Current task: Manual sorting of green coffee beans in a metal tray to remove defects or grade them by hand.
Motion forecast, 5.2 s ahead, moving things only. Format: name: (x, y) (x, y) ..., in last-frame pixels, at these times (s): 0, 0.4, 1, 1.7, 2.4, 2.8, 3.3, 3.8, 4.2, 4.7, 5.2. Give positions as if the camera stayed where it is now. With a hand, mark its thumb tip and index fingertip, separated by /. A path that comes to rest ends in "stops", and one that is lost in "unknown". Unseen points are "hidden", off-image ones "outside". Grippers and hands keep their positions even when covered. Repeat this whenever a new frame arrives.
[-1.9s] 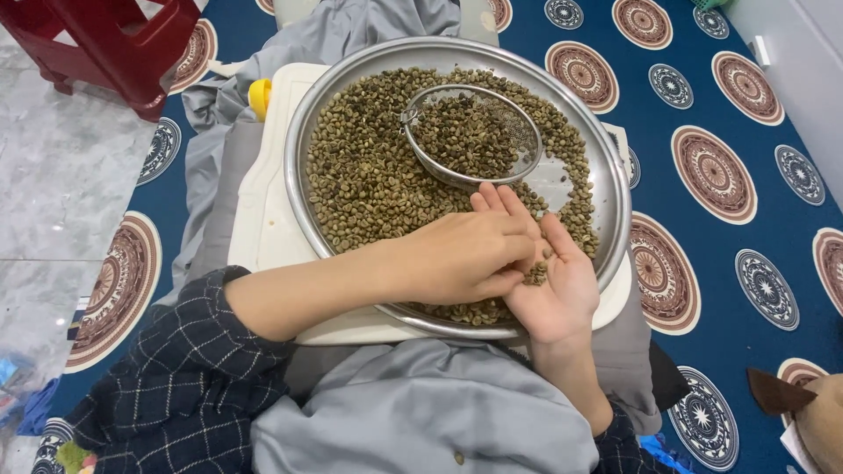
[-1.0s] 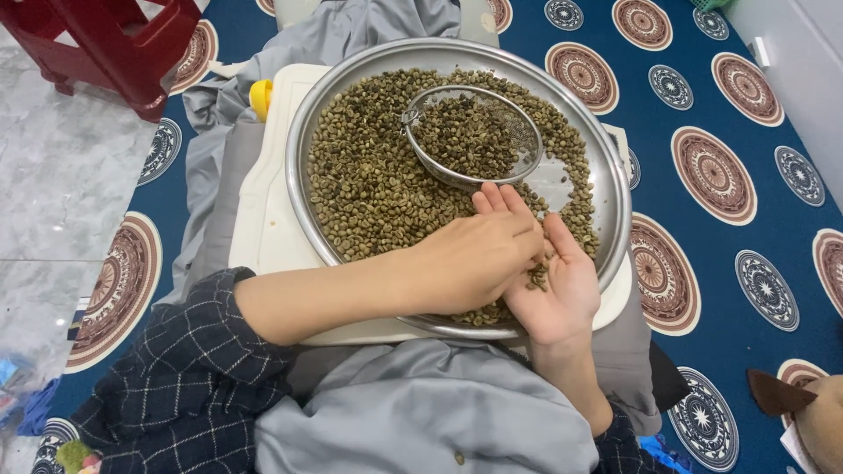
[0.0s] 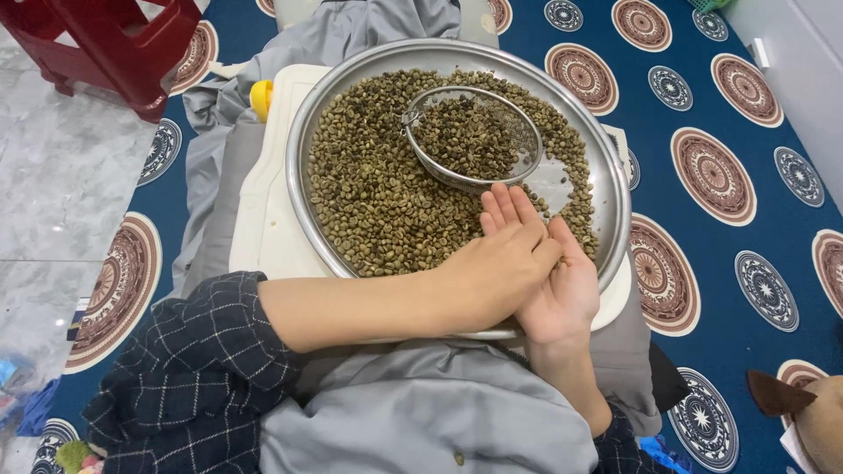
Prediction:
handful of green coffee beans: hidden hidden (526, 256) (533, 264) (534, 266) (535, 266) (532, 272) (531, 272) (530, 273) (529, 273) (530, 266)
left hand: (535, 263)/(538, 255) (534, 259)/(538, 254) (516, 208)/(522, 207) (520, 227)/(517, 230) (533, 265)/(539, 260) (516, 240)/(520, 231) (541, 248)/(536, 232) (550, 250)/(533, 234) (536, 272)/(537, 257) (541, 239)/(531, 232) (537, 259)/(544, 249)
right hand: (557, 215)/(512, 186) (554, 211)/(505, 185) (560, 223)/(529, 193) (559, 224)/(526, 191) (554, 198)/(501, 169) (560, 223)/(534, 207) (563, 211)/(533, 199) (561, 214)/(530, 193) (556, 184)/(522, 174) (562, 216)/(540, 210) (567, 192)/(531, 165)

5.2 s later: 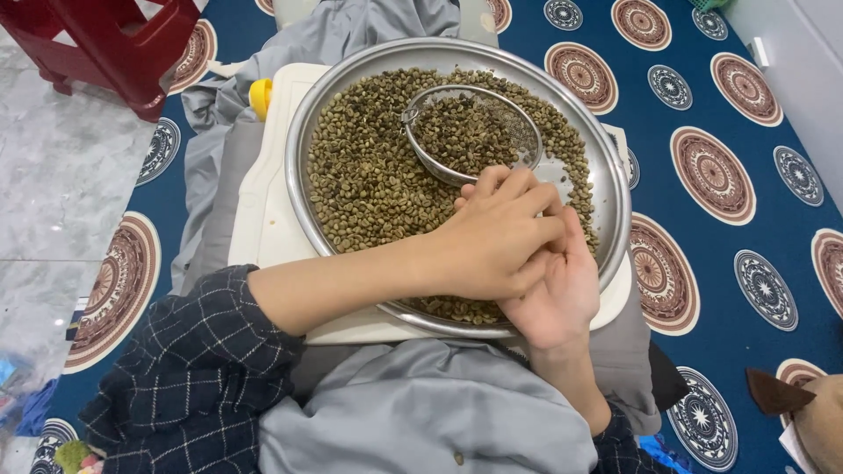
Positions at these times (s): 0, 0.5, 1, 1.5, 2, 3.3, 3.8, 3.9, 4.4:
left hand: (538, 258)/(545, 248) (509, 235)/(501, 230) (524, 220)/(525, 216) (508, 233)/(509, 228) (525, 234)/(518, 223) (533, 279)/(536, 273) (528, 273)/(534, 270) (521, 274)/(534, 272) (533, 253)/(546, 250)
right hand: (568, 191)/(533, 164) (590, 224)/(520, 195) (591, 228)/(533, 203) (591, 220)/(521, 187) (593, 215)/(536, 204) (582, 213)/(503, 185) stops

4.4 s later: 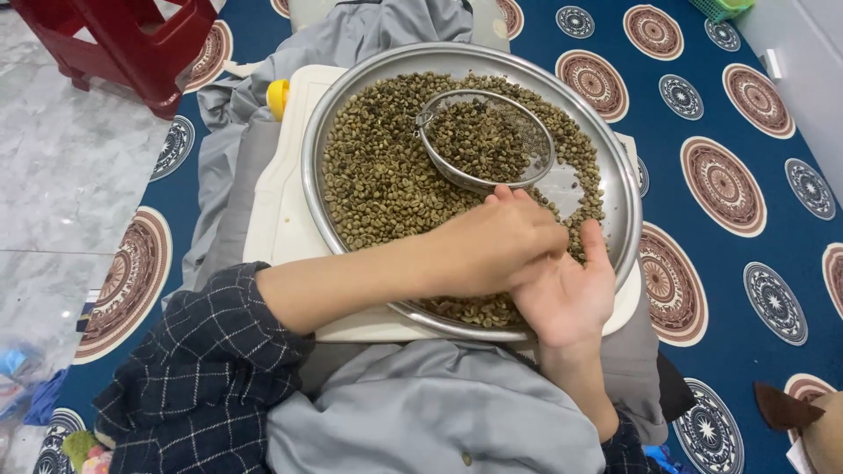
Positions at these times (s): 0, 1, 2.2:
left hand: (542, 255)/(555, 253) (520, 239)/(533, 235) (454, 116)/(466, 96)
right hand: (587, 217)/(517, 189) (607, 228)/(530, 191) (631, 228)/(545, 186)

